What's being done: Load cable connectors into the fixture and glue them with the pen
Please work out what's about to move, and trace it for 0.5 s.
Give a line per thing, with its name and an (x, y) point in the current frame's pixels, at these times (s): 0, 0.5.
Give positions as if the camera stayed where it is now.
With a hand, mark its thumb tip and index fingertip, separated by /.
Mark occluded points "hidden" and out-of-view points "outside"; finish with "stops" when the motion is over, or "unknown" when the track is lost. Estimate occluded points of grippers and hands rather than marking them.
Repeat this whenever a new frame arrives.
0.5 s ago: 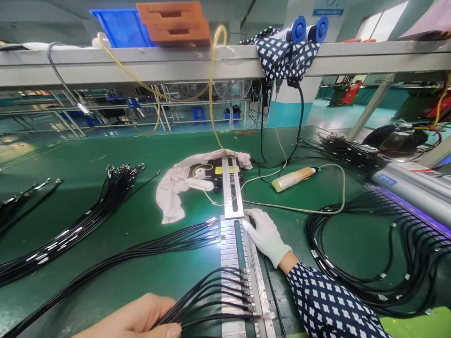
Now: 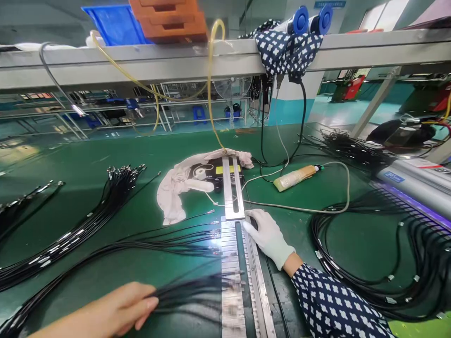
bundle of black cables: (176, 296) (161, 275)
left hand: (159, 299)/(140, 327) (152, 290)/(166, 224)

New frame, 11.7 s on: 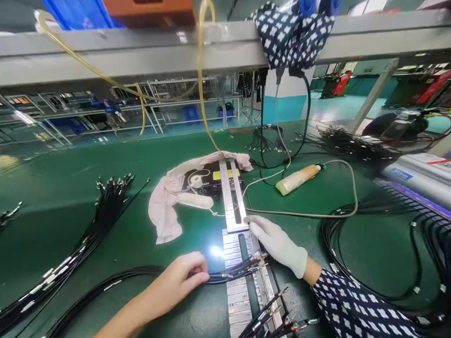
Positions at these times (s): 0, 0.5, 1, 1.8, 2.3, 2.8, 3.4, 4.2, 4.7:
bundle of black cables with connectors: (210, 276) (191, 330) stops
single black cable with connector: hidden (213, 279) (224, 263) (228, 250) (230, 250) (230, 255) stops
single black cable with connector: hidden hidden hidden hidden hidden (200, 269) (194, 268) (230, 260) (231, 262)
left hand: (210, 273)/(204, 281) (199, 287)/(190, 303) (217, 270)/(222, 272) (212, 261)/(223, 256) (210, 261)/(226, 258) (194, 276)/(201, 269) (187, 275)/(194, 268) (221, 265)/(234, 263) (219, 267)/(233, 263)
right hand: (250, 219)/(243, 218) (255, 237)/(245, 233) (261, 242)/(254, 233) (260, 242)/(252, 238) (260, 244)/(253, 239) (265, 251)/(257, 246) stops

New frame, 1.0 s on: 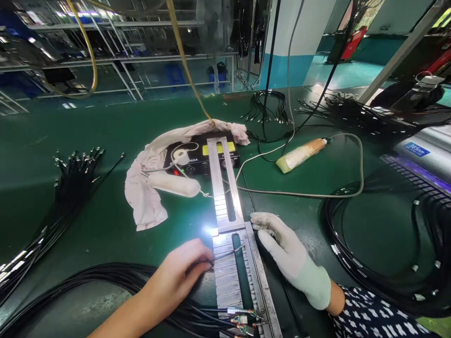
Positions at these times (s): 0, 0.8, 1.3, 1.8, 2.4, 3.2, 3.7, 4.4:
single black cable with connector: (217, 257) (222, 242) (223, 242) (224, 248) stops
single black cable with connector: hidden hidden hidden (188, 261) (181, 262) (224, 250) (225, 252) (217, 255)
left hand: (209, 261)/(214, 263) (203, 251)/(216, 245) (200, 252)/(219, 247) (181, 269)/(190, 262) (173, 271)/(180, 263) (213, 256)/(228, 252) (211, 257)/(227, 253) (189, 331)/outside
right hand: (260, 230)/(252, 220) (259, 230)/(250, 225) (259, 231)/(250, 226) (265, 240)/(256, 235) (264, 241)/(254, 235) (265, 240)/(254, 236) stops

